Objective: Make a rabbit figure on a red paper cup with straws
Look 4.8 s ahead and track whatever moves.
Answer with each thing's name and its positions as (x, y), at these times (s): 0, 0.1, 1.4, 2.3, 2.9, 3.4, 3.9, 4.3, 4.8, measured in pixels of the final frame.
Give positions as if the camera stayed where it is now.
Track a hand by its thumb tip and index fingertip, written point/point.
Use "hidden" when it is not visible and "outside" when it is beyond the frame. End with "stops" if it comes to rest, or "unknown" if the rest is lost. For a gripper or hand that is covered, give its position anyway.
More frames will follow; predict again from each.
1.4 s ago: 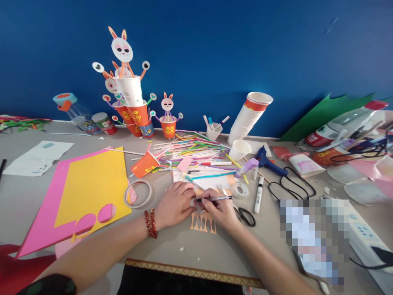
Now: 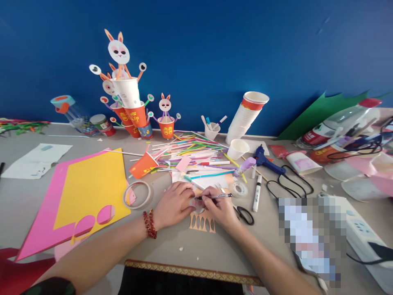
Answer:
right hand: (204, 197)/(201, 200) (205, 197)/(202, 201) (210, 197)/(207, 202) (208, 198)/(206, 203) (210, 198)/(209, 202) stops

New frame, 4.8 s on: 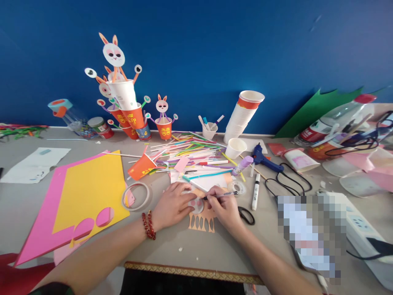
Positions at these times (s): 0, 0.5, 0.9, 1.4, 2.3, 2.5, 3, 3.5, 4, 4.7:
clear pen with black grip: (220, 195) (219, 195) (220, 195) (220, 195) (237, 198) (240, 197) (294, 184) (311, 186) (224, 199) (235, 193)
left hand: (193, 207)/(197, 200) (193, 207)/(197, 200) (193, 206)/(197, 200) (193, 207)/(197, 200) (187, 196)/(185, 200) (184, 195)/(172, 207) (181, 192)/(184, 193) (201, 170)/(203, 174) (181, 172)/(183, 174) (197, 174)/(199, 175)
right hand: (210, 197)/(208, 201) (209, 198)/(208, 203) (210, 197)/(209, 201) (210, 197)/(210, 203) (221, 193)/(219, 195) (224, 190)/(222, 192) (284, 174)/(273, 172) (297, 171)/(292, 162) (213, 194)/(210, 190) (227, 186)/(223, 187)

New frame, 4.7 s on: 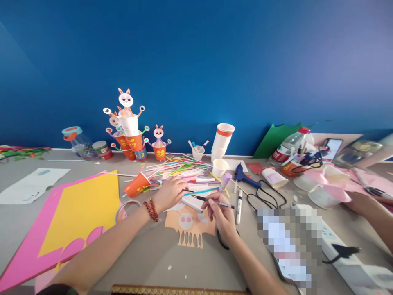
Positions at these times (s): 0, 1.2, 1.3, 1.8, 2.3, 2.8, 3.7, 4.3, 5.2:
clear pen with black grip: (215, 202) (219, 209) (220, 208) (216, 208) (185, 185) stops
white marker with black tip: (239, 207) (239, 207) (239, 207) (239, 207) (239, 210) (239, 213) (207, 204) (213, 204) (198, 214)
left hand: (187, 190)/(189, 191) (200, 208)/(199, 214) (200, 208)/(199, 213) (197, 209)/(196, 218) (185, 187)/(189, 185) (181, 189)/(183, 187) (189, 217)/(185, 220) (167, 211)/(174, 211) (171, 228)/(181, 222)
right hand: (211, 199)/(208, 201) (219, 204)/(217, 209) (217, 203)/(216, 209) (215, 203)/(212, 208) (233, 190)/(230, 186) (240, 205)/(237, 198) (194, 200)/(196, 211) (200, 199)/(201, 200) (185, 214)/(186, 214)

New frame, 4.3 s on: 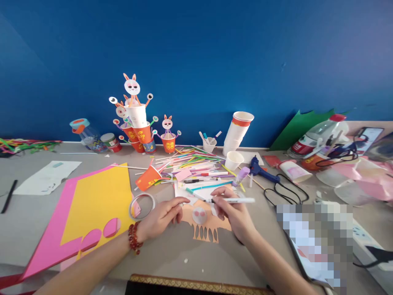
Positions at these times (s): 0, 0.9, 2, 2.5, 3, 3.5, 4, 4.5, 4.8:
white marker with black tip: (232, 201) (214, 209) (212, 212) stops
left hand: (181, 206)/(187, 205) (185, 221)/(194, 216) stops
right hand: (217, 194)/(217, 195) (200, 209)/(200, 209) (201, 212)/(203, 216) (201, 212)/(202, 215) (202, 211)/(202, 216) (203, 211)/(204, 215) (203, 212)/(206, 215) (202, 212)/(203, 216) (201, 213)/(202, 216)

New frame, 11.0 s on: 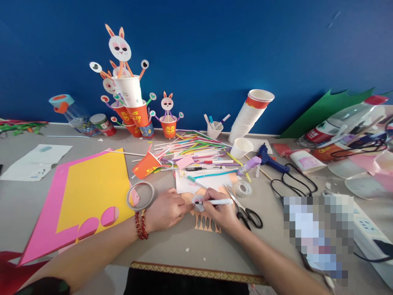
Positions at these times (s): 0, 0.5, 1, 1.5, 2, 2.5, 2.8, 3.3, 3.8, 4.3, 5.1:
white marker with black tip: (217, 202) (218, 201) (224, 200) (225, 199) (224, 205) (222, 205) (223, 205) (222, 205) (223, 204) stops
left hand: (187, 212)/(194, 208) (187, 212)/(195, 207) (186, 210)/(194, 206) (197, 225)/(205, 216) (197, 225)/(204, 217) stops

